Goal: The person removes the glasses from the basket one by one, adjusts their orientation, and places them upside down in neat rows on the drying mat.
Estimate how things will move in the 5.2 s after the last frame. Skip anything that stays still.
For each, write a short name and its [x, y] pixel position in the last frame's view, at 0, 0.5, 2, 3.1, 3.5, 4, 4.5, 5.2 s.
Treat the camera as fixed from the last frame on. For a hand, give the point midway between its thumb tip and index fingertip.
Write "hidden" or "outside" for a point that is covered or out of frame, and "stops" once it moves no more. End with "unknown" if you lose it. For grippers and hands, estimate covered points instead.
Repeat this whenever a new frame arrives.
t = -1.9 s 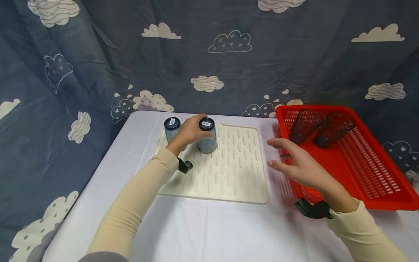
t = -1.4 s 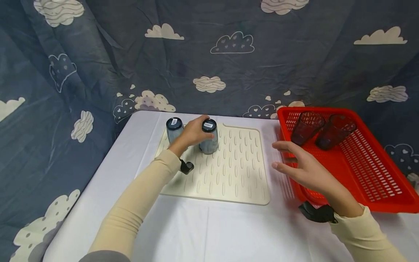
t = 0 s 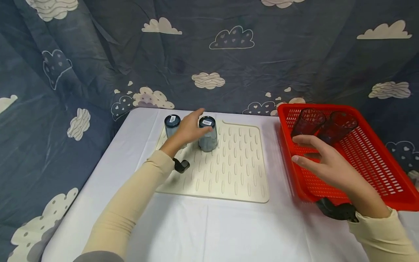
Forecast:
blue-gray tinted drinking glass: [308, 124] [308, 124] [308, 124] [302, 128] [302, 128] [303, 128] [305, 129] [316, 115]
left hand: [214, 119] [198, 121] [193, 156] [188, 165] [188, 166] [189, 167] [188, 167] [193, 169]
right hand: [298, 149] [305, 147] [321, 122] [305, 118] [306, 123] [307, 127] [310, 125] [327, 108]

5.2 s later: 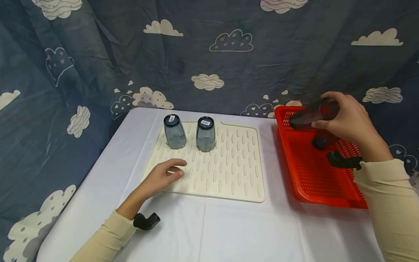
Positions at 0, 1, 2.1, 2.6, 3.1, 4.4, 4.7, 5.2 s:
blue-gray tinted drinking glass: [312, 116] [291, 117] [241, 140] [240, 141] [234, 136] [236, 121] [239, 118] [241, 120]
left hand: [191, 168] [199, 159] [226, 150] [227, 147] [223, 141] [231, 113] [240, 108] [245, 109]
right hand: [322, 110] [303, 112] [254, 139] [253, 138] [251, 133] [247, 129] stops

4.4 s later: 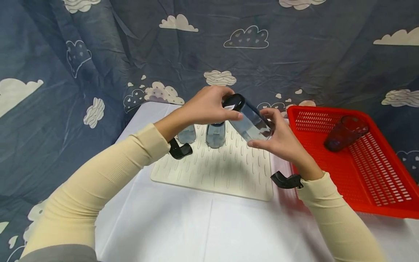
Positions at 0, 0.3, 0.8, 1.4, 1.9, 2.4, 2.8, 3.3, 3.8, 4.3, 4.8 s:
blue-gray tinted drinking glass: [249, 119] [252, 115] [255, 118] [253, 123] [246, 134] [245, 135] [250, 137] stops
left hand: [245, 111] [254, 106] [259, 107] [263, 111] [256, 122] [256, 123] [260, 125] [262, 124] [264, 125] [261, 125] [256, 134]
right hand: [260, 127] [261, 125] [262, 127] [265, 128] [277, 133] [296, 138] [316, 136] [329, 139] [329, 142] [330, 145] [330, 146]

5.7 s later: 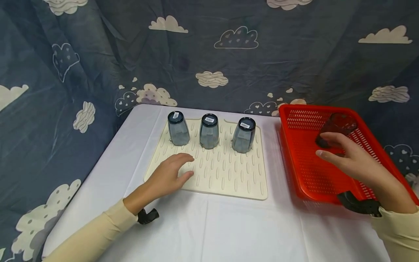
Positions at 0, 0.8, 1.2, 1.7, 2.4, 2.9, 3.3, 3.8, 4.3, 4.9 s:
blue-gray tinted drinking glass: [337, 128] [337, 128] [337, 128] [331, 130] [332, 133] [338, 134] [340, 125] [332, 116] [308, 114] [284, 119]
left hand: [201, 166] [191, 163] [185, 160] [181, 156] [181, 159] [182, 159] [186, 159] stops
right hand: [322, 144] [331, 138] [345, 122] [336, 120] [341, 124] [347, 122] [351, 112] [340, 104] [315, 103] [290, 112]

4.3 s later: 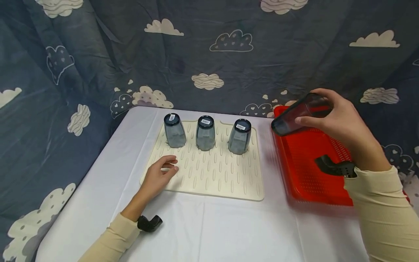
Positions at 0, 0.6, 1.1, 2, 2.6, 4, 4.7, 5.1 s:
blue-gray tinted drinking glass: [301, 115] [278, 120] [241, 137] [202, 152] [200, 149] [211, 133] [213, 136] [217, 135]
left hand: [184, 162] [183, 159] [190, 160] [195, 159] [191, 149] [218, 121] [221, 124] [227, 123]
right hand: [308, 104] [284, 113] [248, 132] [210, 148] [215, 143] [219, 140] [219, 143] [224, 142]

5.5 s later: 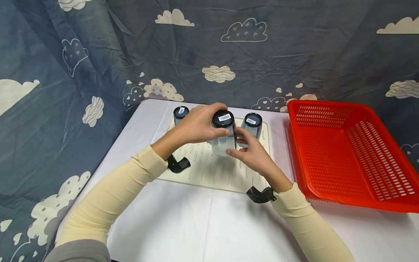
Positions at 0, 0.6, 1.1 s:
blue-gray tinted drinking glass: [223, 133] [211, 154] hidden
left hand: [234, 122] [222, 141] unknown

